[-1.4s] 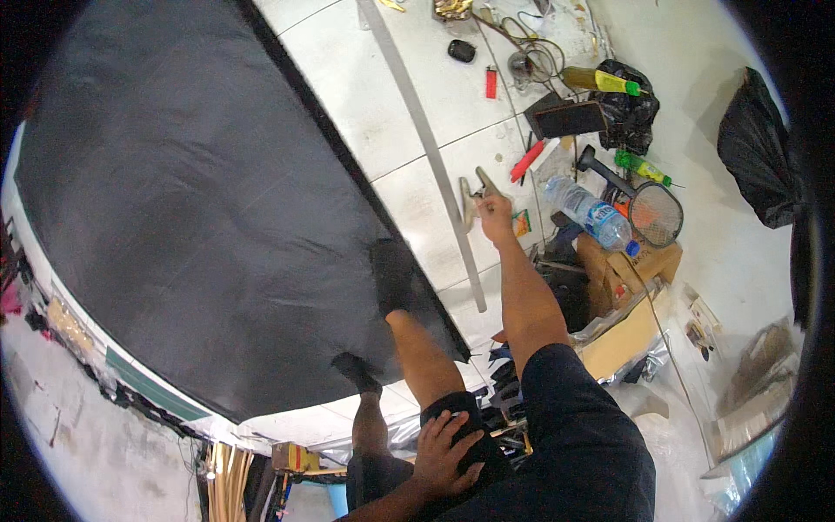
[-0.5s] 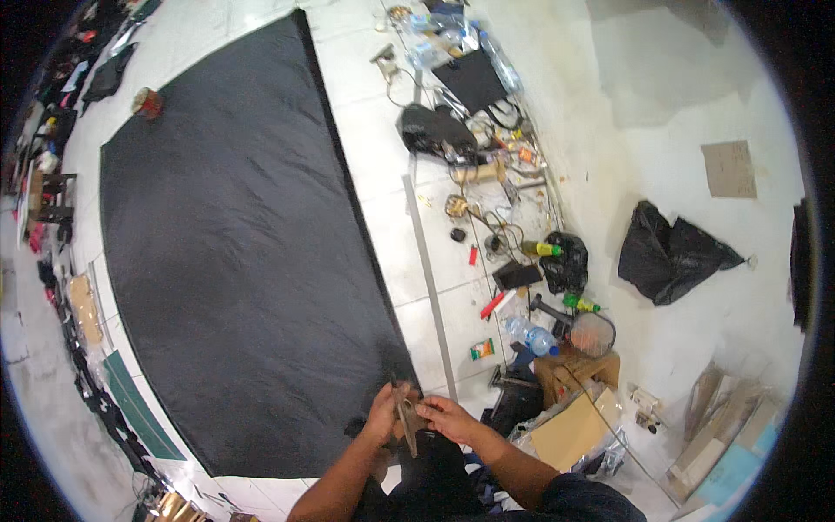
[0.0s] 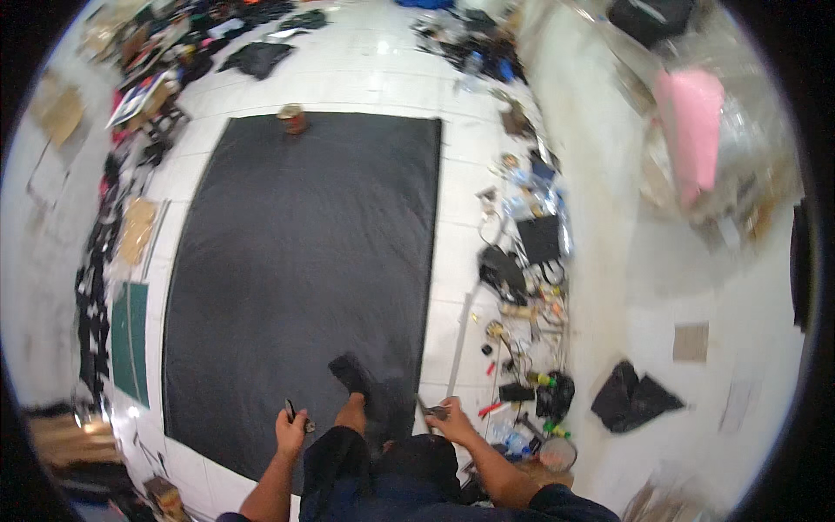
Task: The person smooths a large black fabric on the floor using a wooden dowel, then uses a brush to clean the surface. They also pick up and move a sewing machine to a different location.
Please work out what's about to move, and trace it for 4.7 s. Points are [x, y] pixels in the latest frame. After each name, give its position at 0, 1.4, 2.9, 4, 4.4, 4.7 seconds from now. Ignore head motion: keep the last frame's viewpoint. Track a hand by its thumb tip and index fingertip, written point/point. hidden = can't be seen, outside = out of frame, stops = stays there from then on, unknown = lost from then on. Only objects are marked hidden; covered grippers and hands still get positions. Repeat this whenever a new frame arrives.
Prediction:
metal fabric clamp: [431, 412] [381, 63] [200, 163] [215, 163] [205, 169] [205, 168]
metal fabric clamp: [298, 418] [255, 296] [210, 154] [210, 153] [206, 182] [207, 194]
left hand: [306, 414]/[302, 422] [250, 282]/[256, 300] [208, 157]/[212, 156] [209, 158]/[213, 156] [208, 174]/[205, 180] [210, 184]/[209, 186]
right hand: [428, 419]/[442, 410] [372, 56]/[378, 58] [196, 157]/[200, 157] [208, 158]/[210, 158] [200, 163]/[203, 165] [200, 164]/[202, 167]

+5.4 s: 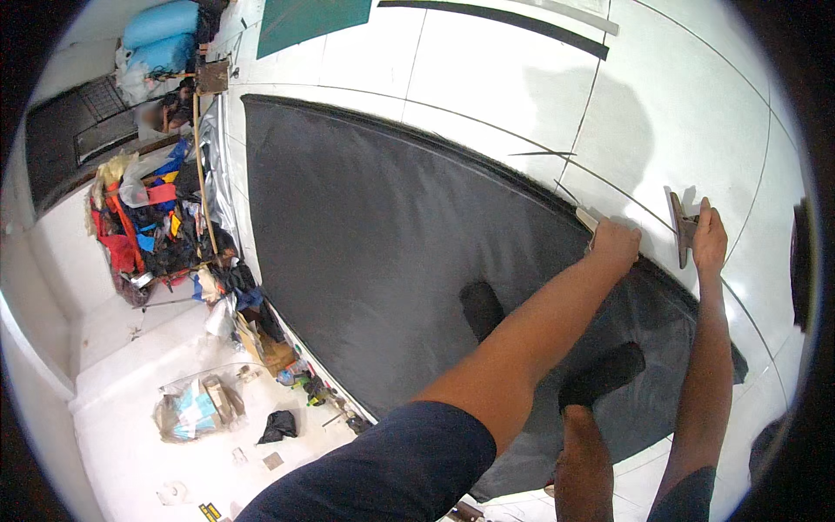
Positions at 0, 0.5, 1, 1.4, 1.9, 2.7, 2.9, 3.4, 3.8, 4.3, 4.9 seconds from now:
metal fabric clamp: [682, 227] [654, 207] [660, 263] [683, 301] [711, 333] [718, 338] [718, 338] [718, 338] hidden hidden hidden
metal fabric clamp: [594, 224] [588, 213] [591, 212] [590, 213] [587, 212] [508, 423] [461, 481] [291, 432] [205, 344] [210, 148] [234, 85]
left hand: [634, 259]/[626, 247] [617, 251]/[618, 238] [620, 251]/[618, 235] [619, 253]/[618, 239] [617, 250]/[613, 236] [533, 410]/[531, 396] [445, 457]/[459, 449] [281, 387]/[304, 374] [206, 288]/[233, 282] [221, 278]/[233, 281] [214, 300]/[221, 308]
right hand: [705, 204]/[707, 210] [698, 191]/[679, 204] [685, 222]/[682, 240] [701, 257]/[700, 264] [726, 297]/[726, 295] [613, 398]/[638, 367] [443, 510]/[470, 463] [262, 466]/[279, 412] [195, 365]/[191, 320] [206, 157]/[215, 140] [233, 92]/[240, 79]

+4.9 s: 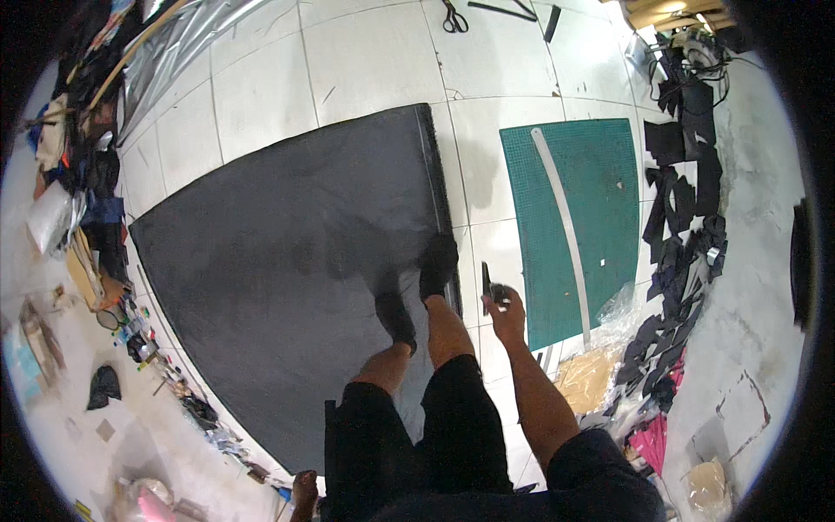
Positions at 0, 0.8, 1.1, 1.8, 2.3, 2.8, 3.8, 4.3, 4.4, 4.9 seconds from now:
metal fabric clamp: [493, 291] [465, 173] [459, 133] [434, 162] stops
black-handled scissors: [453, 16] [453, 16] [453, 16] [453, 16] [453, 16] [453, 16] [453, 16] [447, 9] [442, 7] outside
left hand: [317, 473]/[314, 472] [417, 135]/[434, 121] [418, 126]/[433, 114] [423, 125]/[425, 119] [430, 119]/[435, 102] [266, 261]/[256, 256] [511, 136]/[476, 134] [469, 66]/[450, 71] [473, 57]/[457, 63] [489, 65]/[474, 69]
right hand: [485, 299]/[499, 287] [471, 185]/[477, 184] [469, 143]/[470, 148] [446, 160]/[450, 167] [445, 163]/[461, 161] [508, 308]/[515, 314] [493, 66]/[496, 71] [445, 32]/[457, 28] [447, 30]/[456, 28] outside

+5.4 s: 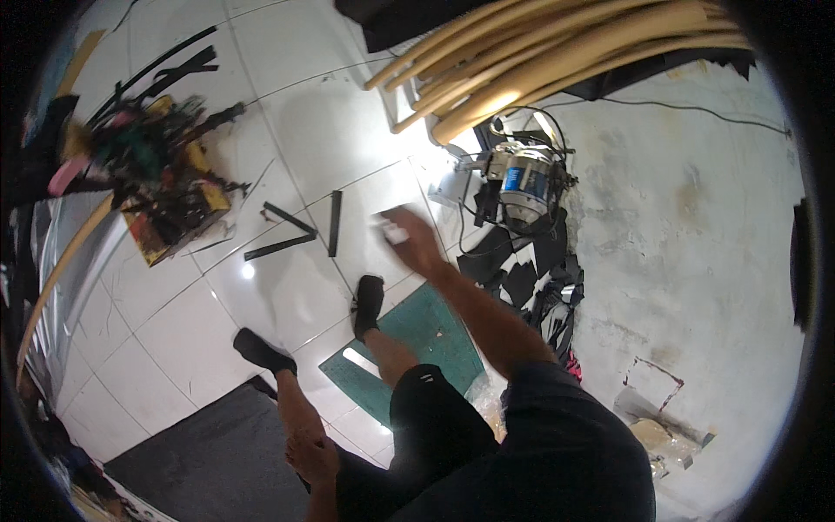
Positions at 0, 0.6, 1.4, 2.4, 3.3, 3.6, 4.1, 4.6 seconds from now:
electric fabric cutting machine: [519, 183] [516, 179] [505, 180] [467, 259] [398, 285] [357, 309] [279, 352] [263, 380]
black power cord: [555, 163] [555, 163] [544, 179] [500, 271] [409, 299] [357, 329] [277, 399] [246, 447]
left hand: [320, 440]/[303, 433] [331, 434]/[309, 426] [330, 415]/[321, 413] [318, 413]/[311, 412] [360, 356]/[316, 348] [318, 377]/[315, 383] [273, 438]/[279, 431] [211, 484]/[214, 467]
right hand: [383, 231]/[382, 215] [538, 162]/[551, 170] [550, 182]/[536, 194] [501, 282]/[504, 272] [447, 311]/[443, 283] [407, 330]/[405, 300] [318, 374]/[315, 340] [309, 392]/[286, 388]

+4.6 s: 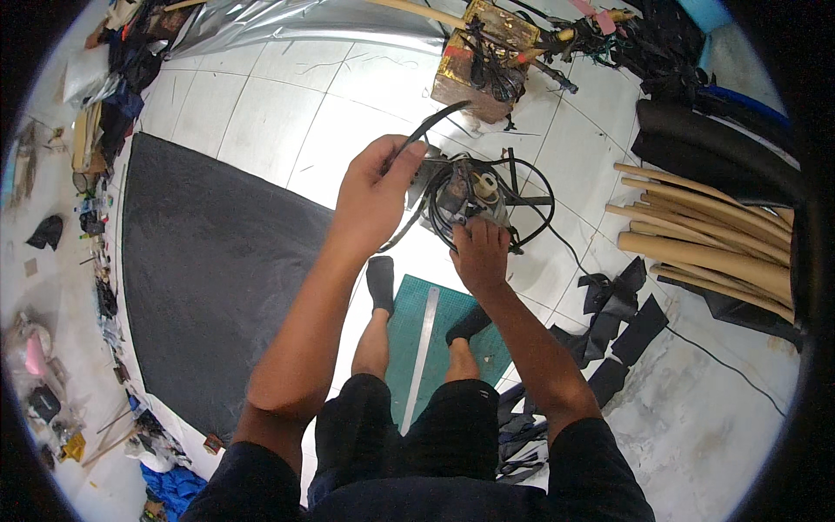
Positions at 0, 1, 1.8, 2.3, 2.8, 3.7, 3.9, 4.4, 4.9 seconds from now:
electric fabric cutting machine: [459, 193] [459, 193] [459, 193] [421, 190] [305, 142] [180, 105] [162, 113] [143, 126] [128, 105]
black power cord: [450, 189] [578, 278] [555, 228] stops
left hand: [421, 149]/[427, 155] [646, 334]/[644, 323] [372, 364]/[364, 354] [385, 437]/[381, 434] [337, 419]/[338, 420] [264, 390]/[271, 391] [225, 380]/[235, 379] [173, 359]/[180, 363] [149, 326]/[155, 331]
right hand: [455, 251]/[460, 224] [614, 336]/[606, 334] [478, 249]/[501, 220] [452, 205]/[475, 188] [323, 132]/[349, 117] [177, 91]/[193, 69] [156, 96]/[170, 76] [126, 96]/[141, 81] [122, 92]/[138, 76]

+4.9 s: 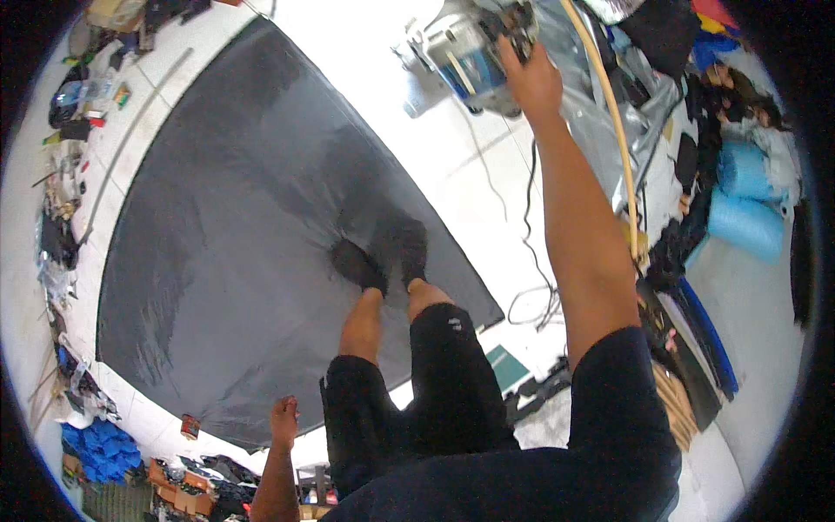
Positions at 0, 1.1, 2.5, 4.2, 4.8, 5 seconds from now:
electric fabric cutting machine: [463, 59] outside outside outside outside outside
left hand: [291, 398]/[295, 400] [281, 245]/[278, 248] [306, 417]/[330, 407] outside outside outside
right hand: [498, 40]/[524, 47] outside [368, 247]/[389, 229] outside outside outside

